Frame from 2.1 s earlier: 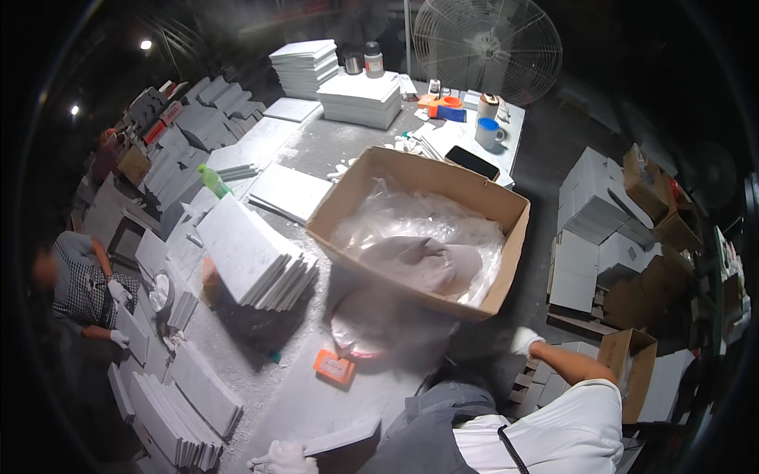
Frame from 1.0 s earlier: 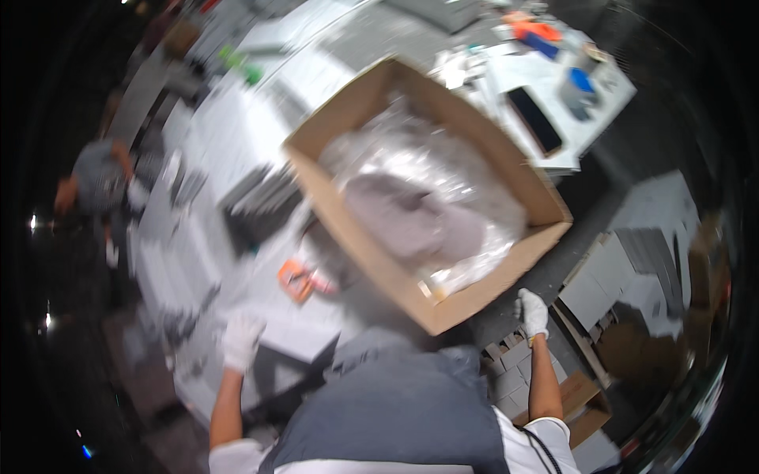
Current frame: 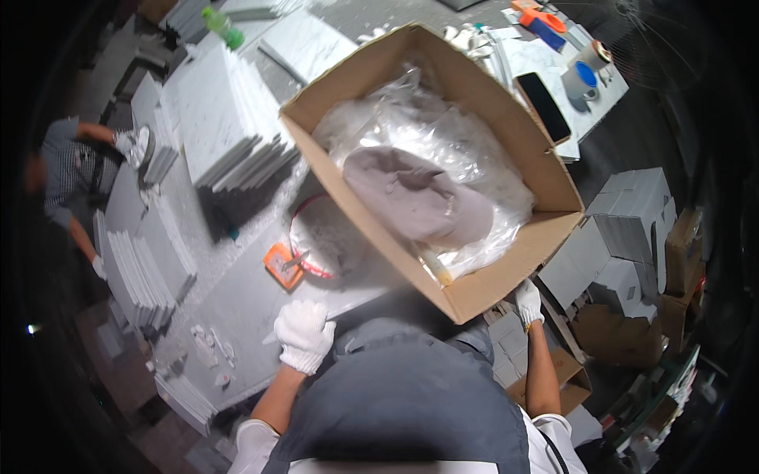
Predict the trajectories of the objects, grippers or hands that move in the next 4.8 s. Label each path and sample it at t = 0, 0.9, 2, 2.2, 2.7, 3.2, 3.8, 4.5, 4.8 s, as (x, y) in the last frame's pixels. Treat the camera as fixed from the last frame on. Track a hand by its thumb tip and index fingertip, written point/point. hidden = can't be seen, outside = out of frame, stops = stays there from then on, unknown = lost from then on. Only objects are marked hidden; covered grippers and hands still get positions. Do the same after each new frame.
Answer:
white marble tile: (346, 303) (336, 301) hidden hidden hidden hidden hidden (316, 302) (329, 298)
long thin steel blade: hidden hidden hidden hidden hidden hidden (593, 101) (597, 123) (605, 109)
left hand: (326, 323)/(320, 318) (322, 322)/(322, 313) (310, 326)/(299, 330) (303, 332)/(292, 334) (304, 335)/(290, 331) (302, 335)/(289, 333) (294, 331)/(283, 329) (312, 311)/(314, 311) (321, 310)/(320, 302)
right hand: (518, 282)/(515, 277) (574, 198)/(568, 203) (557, 42)/(559, 50) (555, 42)/(555, 48) (572, 60)/(562, 55) (579, 77)/(577, 72) (605, 127)/(602, 106) (606, 135)/(605, 127) (608, 131)/(603, 121)

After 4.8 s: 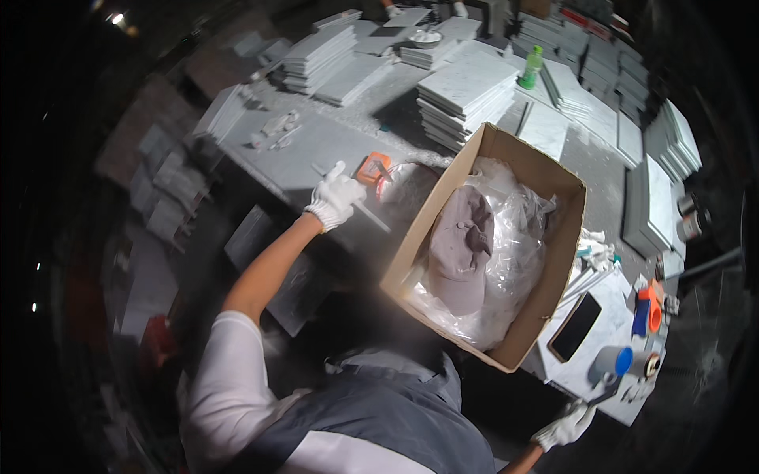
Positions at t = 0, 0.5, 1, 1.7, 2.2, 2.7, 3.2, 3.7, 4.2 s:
white marble tile: (359, 209) (371, 209) (355, 211) (317, 170) (310, 159) (308, 157) (308, 150) stops
long thin steel blade: (602, 397) (540, 305) (483, 238) (470, 230) (332, 152) (327, 165) (332, 155) stops
left hand: (349, 203)/(355, 202) (361, 208)/(360, 202) (349, 215)/(342, 203) (302, 166)/(293, 159) (306, 162)/(305, 151) (319, 170)/(337, 155) (315, 163)/(329, 145) (318, 158)/(325, 152) (320, 156)/(328, 152)
right hand: (584, 409)/(590, 403) (517, 322)/(529, 310) (463, 267)/(477, 252) (445, 251)/(463, 238) (335, 159)/(343, 156) (333, 165)/(339, 161) (340, 164)/(345, 160) (333, 170)/(337, 162) (343, 175)/(351, 168)

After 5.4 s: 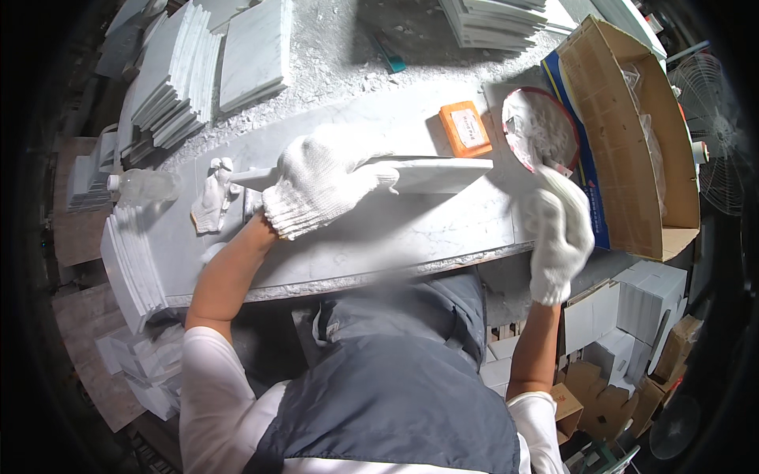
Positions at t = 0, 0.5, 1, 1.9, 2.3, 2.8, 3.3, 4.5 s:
white marble tile: (385, 175) (388, 175) (394, 172) (389, 168) (388, 174) (401, 186) (351, 187) (344, 185)
long thin steel blade: (401, 156) (407, 158) (406, 154) (405, 148) (406, 159) (434, 180) (340, 164) (344, 144)
dark steel scraper blade: (535, 158) (557, 168) (557, 168) (552, 158) (549, 157) (553, 166) (550, 163) (537, 149)
left hand: (387, 175)/(391, 149) (390, 180)/(388, 154) (381, 177)/(380, 151) (381, 167)/(383, 143) (380, 185)/(386, 157) (396, 191)/(410, 164) (349, 186)/(343, 159) (340, 174)/(328, 155)
right hand: (539, 191)/(538, 172) (576, 218)/(596, 197) (571, 196)/(592, 175) (570, 176)/(569, 164) (566, 175)/(565, 163) (568, 187)/(569, 175) (565, 184)/(566, 172) (551, 164)/(554, 151)

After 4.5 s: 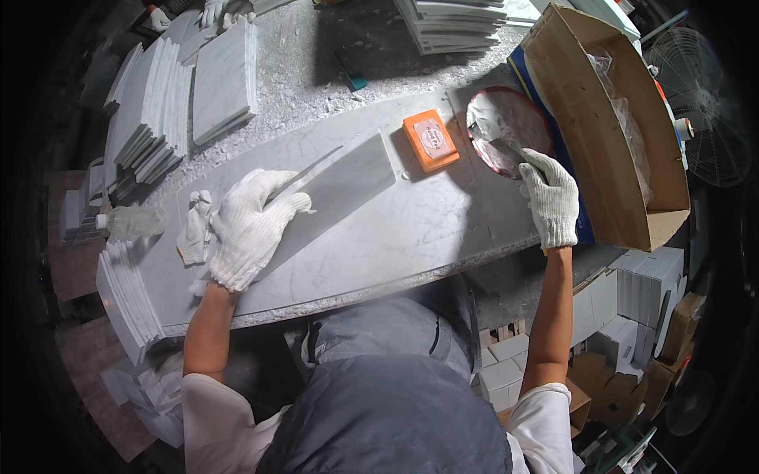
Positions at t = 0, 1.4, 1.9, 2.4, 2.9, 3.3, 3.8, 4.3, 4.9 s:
long thin steel blade: (307, 171) (320, 174) (331, 172) (330, 171) (325, 174) (321, 178) (322, 178) (323, 176) (331, 177)
dark steel scraper blade: (508, 150) (359, 179) (345, 188) (357, 176) (515, 163) (509, 157) (510, 152) (510, 157) (374, 197)
left hand: (306, 201)/(294, 183) (312, 201)/(307, 178) (316, 203)/(314, 181) (316, 203)/(312, 183) (312, 209)/(304, 186) (315, 211)/(305, 189) (313, 213)/(304, 190) (313, 210)/(303, 186) (319, 210)/(309, 188)
right hand: (524, 164)/(526, 150) (390, 183)/(390, 167) (369, 188)/(368, 173) (390, 172)/(388, 159) (534, 177)/(534, 163) (526, 170)/(523, 160) (525, 165)/(523, 152) (529, 165)/(527, 154) (407, 198)/(402, 182)

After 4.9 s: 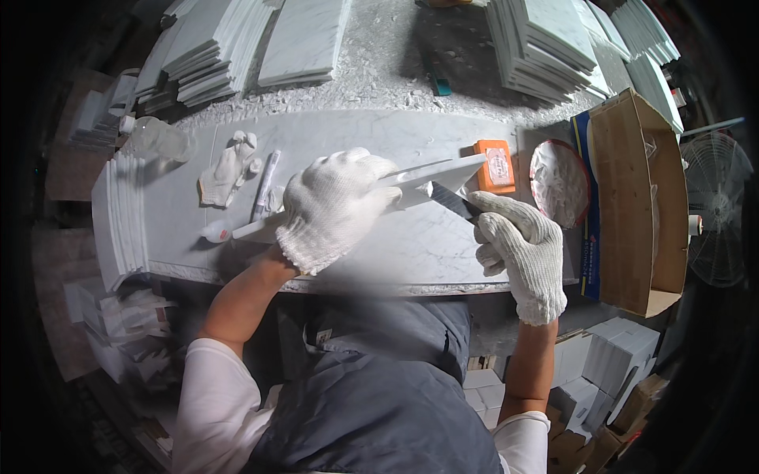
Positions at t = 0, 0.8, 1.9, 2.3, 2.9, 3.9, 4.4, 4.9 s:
dark steel scraper blade: (453, 201) (444, 185) (432, 176) (480, 162) (465, 191) (434, 192) (434, 176) (437, 184)
right hand: (485, 212)/(478, 196) (478, 179)/(466, 172) (465, 165)/(454, 158) (507, 191)/(497, 161) (487, 207)/(479, 183) (474, 178)/(461, 164) (468, 157)/(461, 144) (474, 166)/(466, 154)

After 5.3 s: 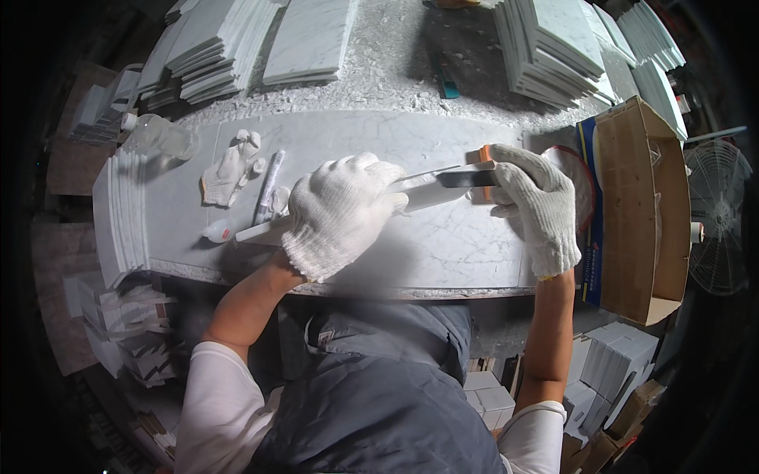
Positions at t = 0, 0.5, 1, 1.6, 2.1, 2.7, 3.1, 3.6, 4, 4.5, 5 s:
long thin steel blade: (426, 173) (427, 174) (425, 175) (413, 173) (410, 172) (406, 172) (419, 173) (429, 173) stops
dark steel scraper blade: (467, 179) (437, 187) (452, 186) (570, 224) (557, 212) (554, 206) (525, 201) (450, 190) (445, 180) (461, 187) (440, 187)
right hand: (503, 164)/(496, 152) (482, 171)/(477, 160) (495, 173)/(491, 158) (592, 234)/(593, 227) (578, 218)/(578, 211) (577, 213)/(574, 206) (557, 196)/(552, 183) (482, 163)/(477, 159) (478, 151)/(473, 141) (499, 163)/(494, 146) (479, 165)/(472, 153)

